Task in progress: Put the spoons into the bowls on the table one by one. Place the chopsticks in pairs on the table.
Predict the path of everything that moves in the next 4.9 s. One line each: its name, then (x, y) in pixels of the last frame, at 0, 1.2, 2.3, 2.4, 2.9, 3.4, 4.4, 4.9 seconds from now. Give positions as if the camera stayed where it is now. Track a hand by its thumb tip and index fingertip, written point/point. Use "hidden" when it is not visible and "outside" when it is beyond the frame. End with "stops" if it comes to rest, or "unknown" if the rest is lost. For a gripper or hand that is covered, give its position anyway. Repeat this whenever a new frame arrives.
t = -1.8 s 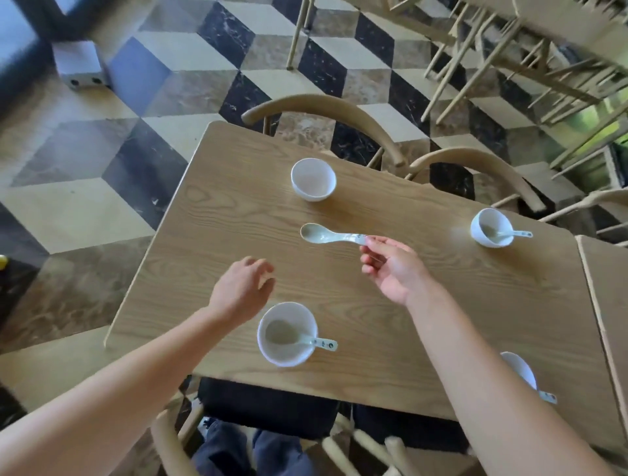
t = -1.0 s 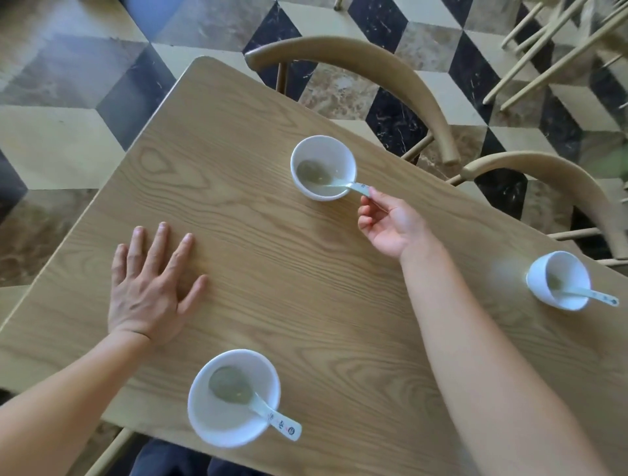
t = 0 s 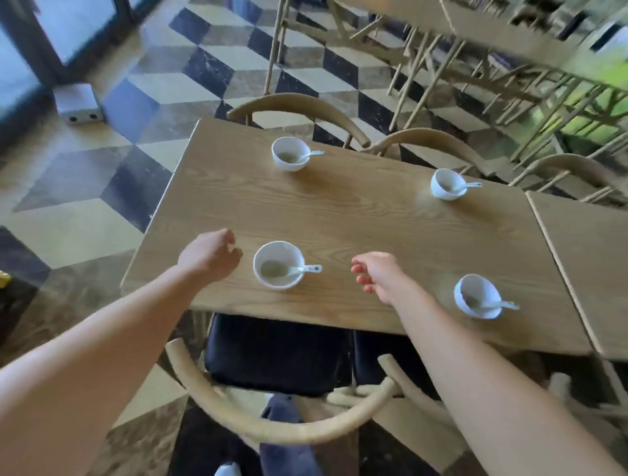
left hand: (234, 248)/(231, 243) outside outside outside outside outside outside outside
right hand: (356, 264)/(353, 266) outside outside outside outside outside outside outside

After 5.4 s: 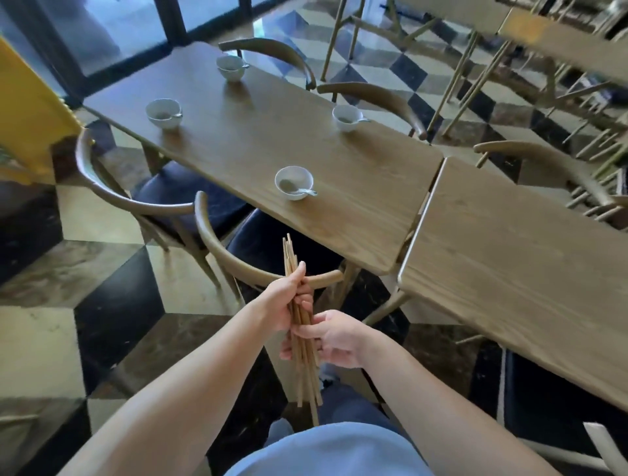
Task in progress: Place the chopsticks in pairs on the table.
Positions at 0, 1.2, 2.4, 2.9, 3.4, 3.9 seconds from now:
bundle of wooden chopsticks: (301, 326) (302, 175) (302, 173) (275, 181) (262, 181) (254, 182)
pair of wooden chopsticks: hidden (318, 165) (340, 162) (333, 199) (329, 199) (326, 200)
left hand: (308, 265)/(304, 285) (315, 153)/(322, 162) (321, 149)/(326, 157) (295, 159)/(297, 163) (283, 161)/(286, 164) (277, 163)/(280, 166)
right hand: (293, 329)/(286, 337) (310, 178)/(308, 191) (330, 179)/(328, 185) (318, 210)/(321, 215) (320, 215)/(325, 215) (313, 218)/(322, 214)

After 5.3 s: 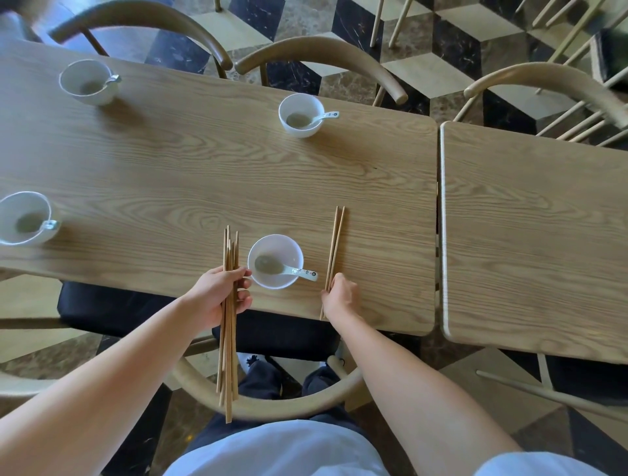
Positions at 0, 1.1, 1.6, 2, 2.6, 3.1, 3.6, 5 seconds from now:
bundle of wooden chopsticks: (229, 322) (262, 317) (255, 320) (258, 322) (309, 279) (309, 279) (305, 270) (289, 268)
left hand: (246, 269)/(253, 275) (280, 267)/(286, 272) (273, 270)/(279, 274) (277, 271)/(283, 277) (307, 228)/(314, 231) (305, 221)/(311, 233) (308, 223)/(315, 224) (307, 233)/(318, 239)
right hand: (328, 289)/(332, 287) (333, 255)/(341, 259) (339, 250)/(340, 246) (336, 250)/(339, 248) (312, 291)/(311, 292) (315, 293)/(311, 293) (310, 277)/(310, 278) (296, 288)/(297, 287)

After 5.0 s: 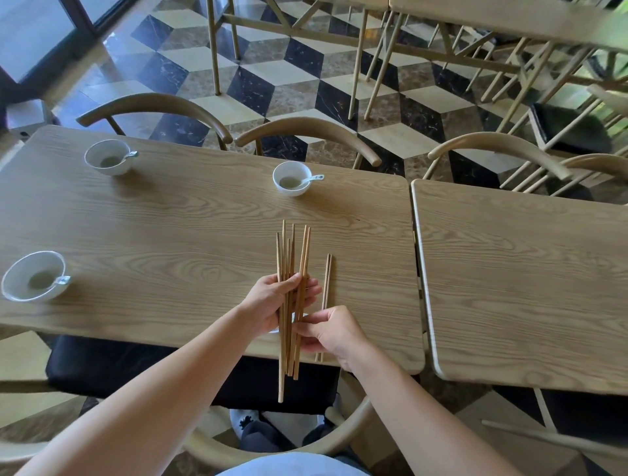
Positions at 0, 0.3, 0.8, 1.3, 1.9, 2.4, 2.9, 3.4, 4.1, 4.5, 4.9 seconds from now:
bundle of wooden chopsticks: (286, 309) (286, 308) (283, 305) (281, 299) (290, 255) (289, 260) (277, 263) (276, 269) (271, 276) (269, 280) (274, 282)
pair of wooden chopsticks: (301, 302) (302, 301) (300, 298) (297, 293) (336, 211) (334, 210) (334, 211) (333, 210) (334, 207) (334, 205) (333, 201)
left hand: (302, 277)/(311, 282) (304, 279)/(312, 282) (303, 278)/(310, 282) (299, 272)/(308, 277) (303, 229)/(307, 234) (302, 237)/(308, 240) (289, 238)/(296, 240) (288, 243)/(294, 244) (284, 250)/(291, 250) (282, 253)/(288, 254) (287, 255)/(293, 256)
right hand: (293, 327)/(294, 326) (293, 325)/(293, 323) (291, 319)/(289, 317) (284, 316)/(285, 314) (332, 228)/(337, 222) (333, 228)/(336, 225) (329, 226)/(333, 224) (331, 225)/(333, 223) (332, 223)/(333, 221) (333, 219)/(334, 218) (330, 218)/(336, 219)

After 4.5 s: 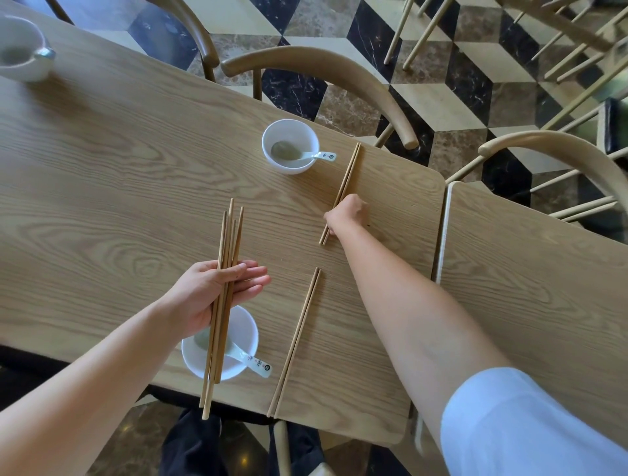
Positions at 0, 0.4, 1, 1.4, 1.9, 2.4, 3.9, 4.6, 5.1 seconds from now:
bundle of wooden chopsticks: (221, 305) (226, 313) (233, 373) outside outside (103, 386) (225, 262) (224, 267) (218, 267)
left hand: (248, 269)/(257, 268) (254, 276)/(263, 276) (251, 318)/(270, 323) (96, 397)/(126, 407) outside/(79, 475) (137, 333)/(155, 341) (244, 241)/(252, 247) (243, 246)/(250, 252) (237, 246)/(246, 253)
right hand: (334, 217)/(336, 214) (330, 219)/(338, 225) (306, 326)/(307, 338) outside outside (92, 442)/(92, 438) (334, 216)/(341, 215) stops

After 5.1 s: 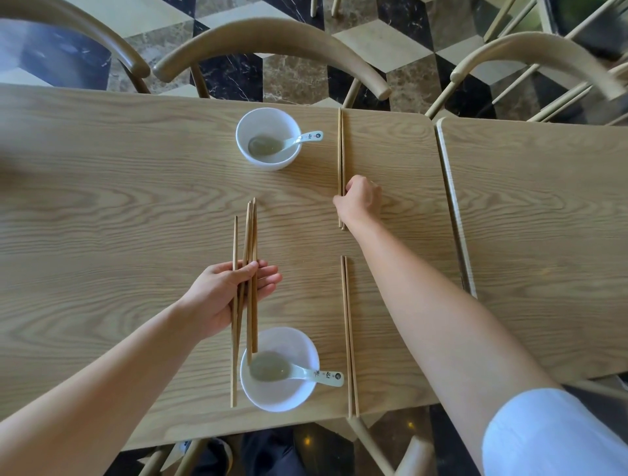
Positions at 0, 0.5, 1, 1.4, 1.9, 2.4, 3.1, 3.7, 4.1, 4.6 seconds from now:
bundle of wooden chopsticks: (245, 295) (241, 303) (236, 308) (203, 356) outside outside outside outside outside outside
pair of wooden chopsticks: hidden hidden hidden hidden hidden outside outside outside outside (5, 377)
left hand: (257, 266)/(268, 269) (254, 273)/(265, 275) (248, 279)/(260, 280) (215, 317)/(230, 318) outside outside outside outside outside outside
right hand: (338, 196)/(344, 193) (339, 196)/(345, 194) (352, 204)/(351, 204) (217, 386)/(238, 359) outside outside outside outside/(15, 423) (2, 407)/outside (9, 400)/(10, 408)

